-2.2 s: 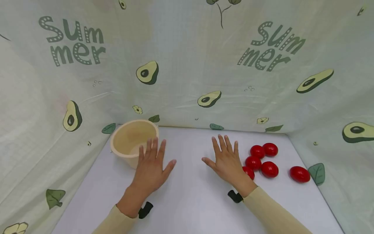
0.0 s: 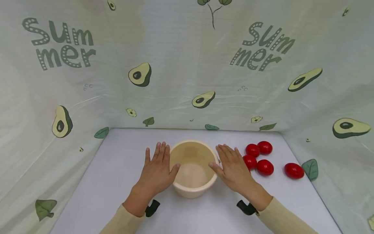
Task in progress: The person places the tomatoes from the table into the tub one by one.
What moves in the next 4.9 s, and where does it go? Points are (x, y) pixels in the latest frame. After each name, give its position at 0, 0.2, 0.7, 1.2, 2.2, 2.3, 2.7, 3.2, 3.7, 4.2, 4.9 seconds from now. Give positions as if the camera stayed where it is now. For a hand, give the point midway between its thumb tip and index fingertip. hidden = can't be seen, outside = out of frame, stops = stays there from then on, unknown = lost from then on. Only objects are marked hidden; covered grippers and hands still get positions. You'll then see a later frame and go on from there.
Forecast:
red tomato: (243, 173) (243, 173) (240, 173) (234, 156) (185, 171) (186, 171) (184, 175) stops
red tomato: (250, 162) (250, 162) (250, 162) (250, 162) (250, 162) (250, 162) (250, 162) (250, 162) (247, 162) (247, 163) (228, 141)
right hand: (217, 158) (240, 160) (246, 177) (239, 159) (187, 174) (187, 174) (188, 172) (214, 151) (253, 163) (254, 167) (234, 144)

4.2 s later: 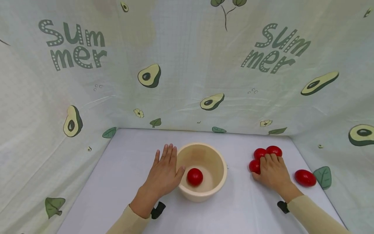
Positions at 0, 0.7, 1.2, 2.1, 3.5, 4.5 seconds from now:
red tomato: (256, 166) (238, 144) (203, 155) (203, 158) (206, 174) (206, 174)
red tomato: (278, 173) (278, 173) (278, 173) (278, 173) (270, 170) (253, 156)
right hand: (263, 171) (244, 147) (207, 157) (206, 161) (278, 175) (259, 159)

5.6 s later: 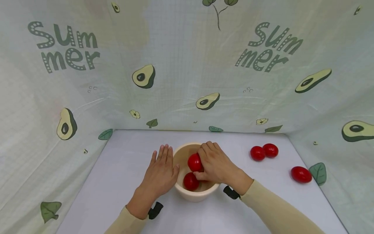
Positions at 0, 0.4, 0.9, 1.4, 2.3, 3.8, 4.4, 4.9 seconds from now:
red tomato: (196, 162) (195, 163) (185, 173) stops
red tomato: (258, 153) (258, 153) (258, 153) (258, 153) (258, 153) (220, 141) (200, 157) (197, 164)
right hand: (197, 164) (197, 164) (199, 163) (213, 149) (265, 156) (227, 144) (203, 160) (204, 158)

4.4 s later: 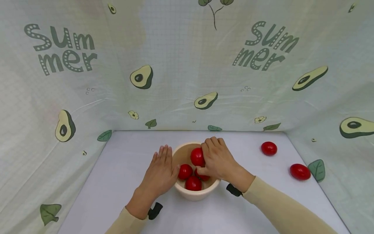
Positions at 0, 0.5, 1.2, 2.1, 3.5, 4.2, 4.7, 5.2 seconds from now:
red tomato: (269, 148) (269, 148) (269, 148) (262, 146) (203, 153) (201, 162) (202, 182) (202, 182)
right hand: (202, 159) (203, 158) (265, 146) (268, 150) (208, 156) (206, 163) stops

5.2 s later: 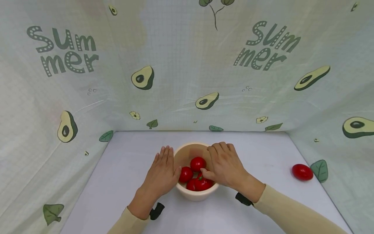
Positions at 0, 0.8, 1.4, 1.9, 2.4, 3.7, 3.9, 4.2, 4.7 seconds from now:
red tomato: (303, 172) (303, 172) (301, 172) (301, 172) (299, 171) (215, 149) (205, 158) (201, 162) (186, 177)
right hand: (208, 162) (266, 155) (308, 176) (312, 180) (311, 178) (221, 152) (209, 160) (205, 164) (211, 158)

